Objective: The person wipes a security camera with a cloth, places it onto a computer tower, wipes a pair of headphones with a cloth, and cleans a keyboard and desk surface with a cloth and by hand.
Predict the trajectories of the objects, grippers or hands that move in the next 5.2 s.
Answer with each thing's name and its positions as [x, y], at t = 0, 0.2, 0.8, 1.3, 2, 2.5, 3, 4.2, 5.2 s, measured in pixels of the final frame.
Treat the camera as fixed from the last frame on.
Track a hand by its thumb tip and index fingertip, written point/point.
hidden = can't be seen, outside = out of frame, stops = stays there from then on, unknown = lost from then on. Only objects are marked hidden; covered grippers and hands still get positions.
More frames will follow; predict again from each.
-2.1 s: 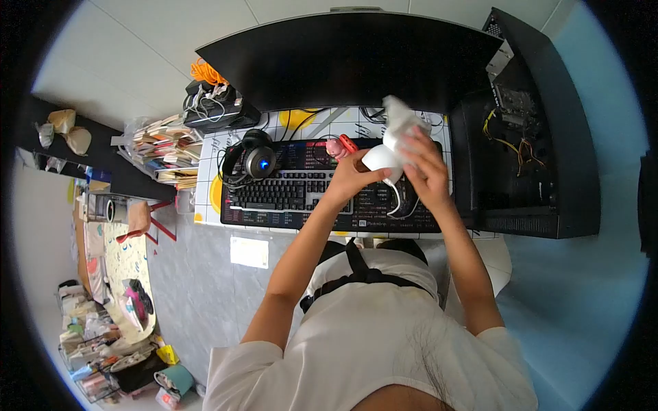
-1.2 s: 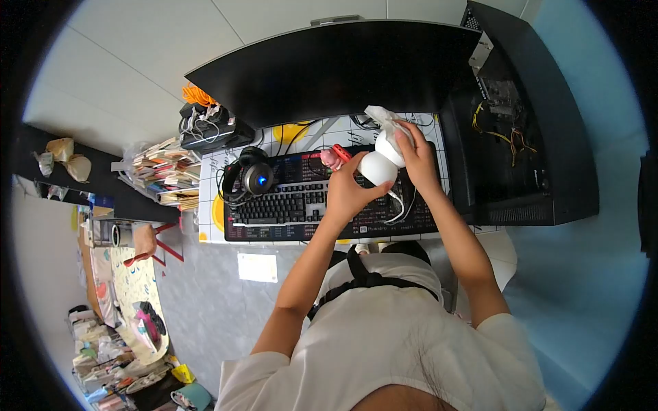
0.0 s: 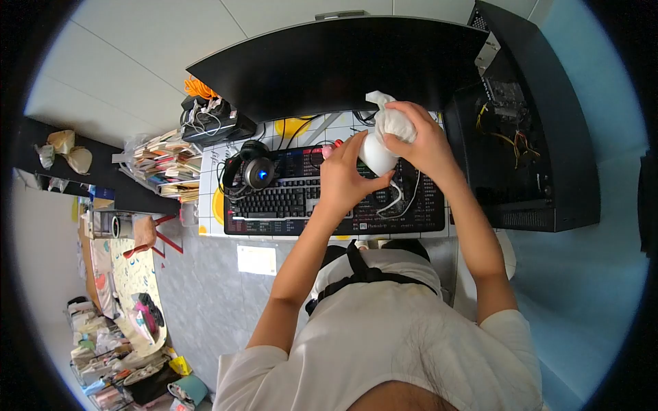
white security camera: [381, 147] [378, 147] [388, 125] [373, 146] [387, 145] [369, 148] [384, 140] [376, 136] [394, 154]
white cloth: [393, 120] [391, 126] [361, 134] [376, 128] [400, 121] [374, 138] [383, 126] [397, 112] [415, 137]
left hand: [389, 173]/[368, 134] [382, 174]/[365, 133] [382, 155]/[366, 128] [392, 159]/[365, 118] [397, 173]/[375, 111] [389, 164]/[377, 128] [387, 151]/[376, 122] [387, 153]/[366, 125] [392, 183]/[384, 138]
right hand: [392, 143]/[393, 109] [396, 148]/[391, 115] [368, 170]/[357, 144] [381, 138]/[385, 115] [396, 133]/[392, 121] [386, 147]/[381, 125] [383, 147]/[389, 121] [400, 129]/[384, 111] [416, 121]/[402, 126]

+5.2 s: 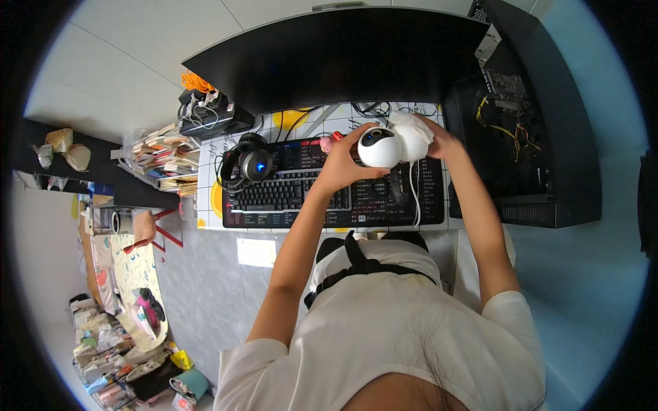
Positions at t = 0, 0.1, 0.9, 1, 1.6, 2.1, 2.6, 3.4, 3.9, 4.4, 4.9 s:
white security camera: [392, 146] [392, 144] [367, 139] [369, 138] [375, 130] [373, 128] [380, 130] [380, 128] [386, 153] [376, 127] [369, 119]
white cloth: [413, 128] [412, 122] [377, 136] [380, 136] [396, 142] [388, 134] [388, 160] [383, 142] [407, 126] [391, 147] [373, 154]
left hand: [389, 176]/[382, 129] [389, 171]/[379, 125] [362, 137]/[362, 137] [364, 138]/[363, 139] [355, 138]/[363, 135] [361, 142]/[370, 134] [359, 143]/[370, 134] [373, 151]/[372, 138] [363, 165]/[373, 151] [374, 150]/[367, 133] [374, 142]/[352, 122]
right hand: [414, 112]/[400, 118] [416, 116]/[397, 120] [391, 149]/[384, 117] [394, 147]/[382, 115] [405, 141]/[412, 131] [392, 145]/[394, 136] [394, 148]/[394, 143] [384, 155]/[387, 138] [411, 129]/[397, 120] [400, 140]/[402, 131] [380, 154]/[384, 138]

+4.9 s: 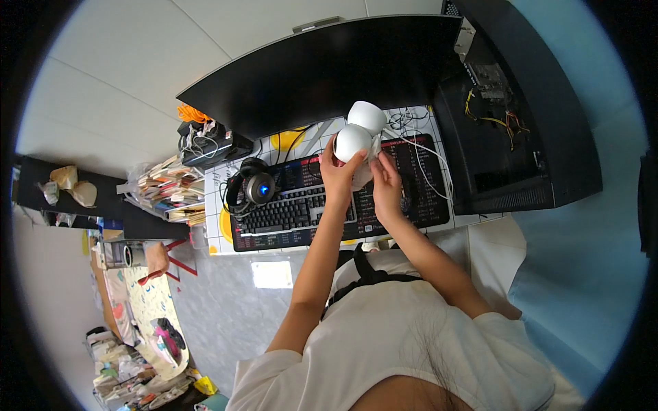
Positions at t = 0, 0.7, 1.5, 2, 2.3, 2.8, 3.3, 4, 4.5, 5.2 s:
white security camera: [360, 130] [370, 158] [364, 157] [384, 125] [419, 82] [450, 59] [499, 17] [507, 1] stops
white cloth: [368, 164] [367, 140] [393, 144] [403, 110] [441, 65] [486, 54] [531, 1] [522, 25] [517, 32] [416, 149]
left hand: [367, 152]/[344, 136] [377, 175]/[361, 134] [384, 174]/[372, 146] [393, 146]/[377, 113] [426, 109]/[405, 69] [450, 33]/[457, 14] [498, 38]/[501, 5] [523, 18]/outside [517, 30]/outside [410, 129]/[410, 108]
right hand: [375, 163]/[376, 147] [364, 163]/[369, 132] [372, 163]/[364, 150] [388, 131]/[400, 97] [406, 103]/[440, 57] [445, 60]/[483, 38] [495, 16]/outside [528, 16]/[526, 11] [525, 35]/[524, 23] [425, 143]/[421, 123]

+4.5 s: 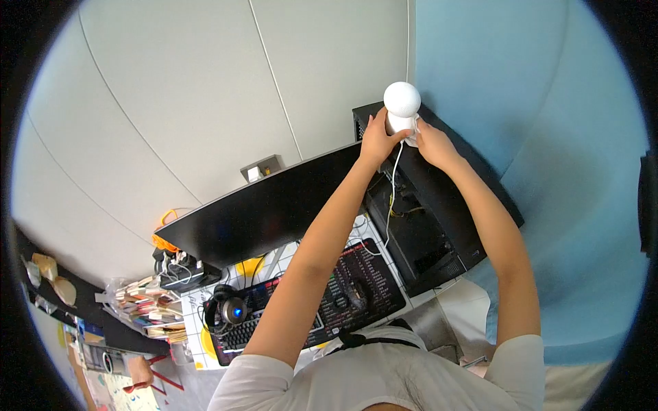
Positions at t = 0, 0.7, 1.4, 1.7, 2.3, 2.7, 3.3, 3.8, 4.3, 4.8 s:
white cloth: [414, 133] [351, 263] [262, 297] [228, 321] [223, 329] [209, 314] [216, 290] [196, 289] [183, 295] [167, 283]
black and silver headphones: [226, 309] [226, 309] [226, 309] [226, 309] [226, 309] [216, 298] [207, 294] [186, 271] [170, 260] [166, 248]
left hand: [412, 134]/[391, 108] [342, 249]/[340, 232] [261, 300]/[248, 284] [235, 330]/[219, 317] [223, 332]/[219, 322] [212, 321]/[206, 306] [193, 302]/[174, 284] [158, 272]/[149, 259] [141, 256]/[135, 245] [139, 240]/[135, 232]
right hand: [421, 133]/[420, 120] [356, 256]/[350, 241] [272, 298]/[260, 285] [237, 323]/[226, 313] [232, 330]/[222, 324] [222, 321]/[202, 304] [211, 297]/[212, 284] [187, 291]/[191, 276] [172, 290]/[174, 269] [161, 275]/[160, 257]

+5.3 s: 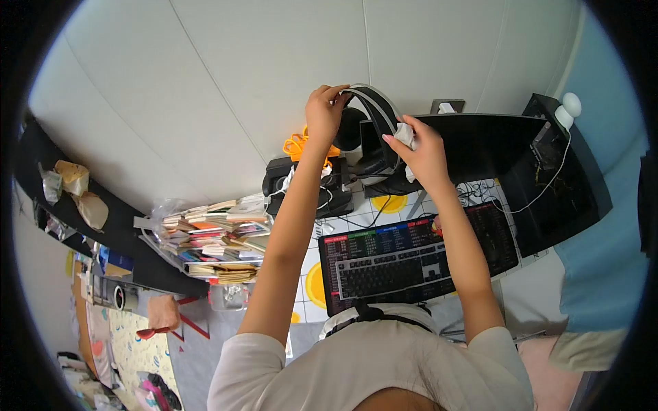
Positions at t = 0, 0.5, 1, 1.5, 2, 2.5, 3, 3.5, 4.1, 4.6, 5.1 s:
white cloth: [406, 140] [427, 123] [422, 144] [444, 175] [393, 255] [384, 246] [388, 227] [394, 250] [399, 253] [402, 255] [403, 257]
black and silver headphones: [370, 126] [399, 128] [401, 141] [407, 142] stops
black headphone cable: hidden [389, 205] [389, 205] [389, 205] [389, 205] [375, 188] [375, 187] [375, 192] [368, 189] [373, 196] [377, 199]
left hand: [349, 97]/[349, 87] [383, 104]/[379, 96] [372, 116]/[373, 110] [350, 156]/[350, 149] [381, 264]/[382, 256] [372, 245]/[374, 243] [365, 222]/[357, 225] [372, 231]/[368, 234] [367, 215]/[371, 221] [375, 220]/[381, 225] [370, 226]/[359, 216]
right hand: [390, 139]/[405, 121] [415, 120]/[427, 114] [413, 139]/[426, 124] [441, 166]/[447, 159] [384, 261]/[395, 241] [391, 251]/[389, 245] [398, 232]/[393, 217] [396, 254]/[402, 250] [376, 240]/[370, 234] [406, 229]/[421, 243] [398, 227]/[412, 238]

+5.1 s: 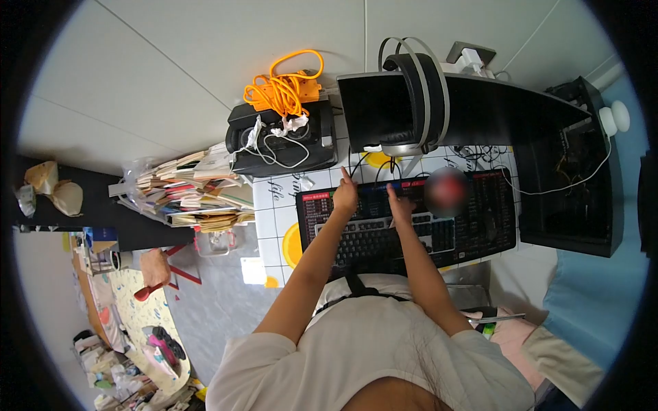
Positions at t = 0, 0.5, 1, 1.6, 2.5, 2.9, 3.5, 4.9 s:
white cloth: [393, 221] hidden hidden hidden [362, 194] [364, 214] hidden hidden
black headphone cable: [365, 167] [360, 175] [362, 165] [355, 173] [351, 160] [352, 159] [352, 159] hidden
pink and red toy figure: [446, 191] [446, 191] [446, 191] [446, 191] [446, 191] [446, 191] [446, 191] [563, 189]
left hand: [357, 183]/[344, 169] [363, 204]/[359, 190] [355, 199]/[346, 185] [361, 185]/[342, 173] [362, 186]/[358, 169] [362, 188]/[356, 171] [410, 219]/[411, 196] [551, 205]/[557, 169]
right hand: [391, 187]/[406, 198] [355, 188]/[364, 196] [358, 175]/[368, 177] [362, 188]/[379, 178] [365, 180]/[365, 174] [367, 197]/[369, 182] [438, 217]/[450, 206] [572, 204]/[578, 194]

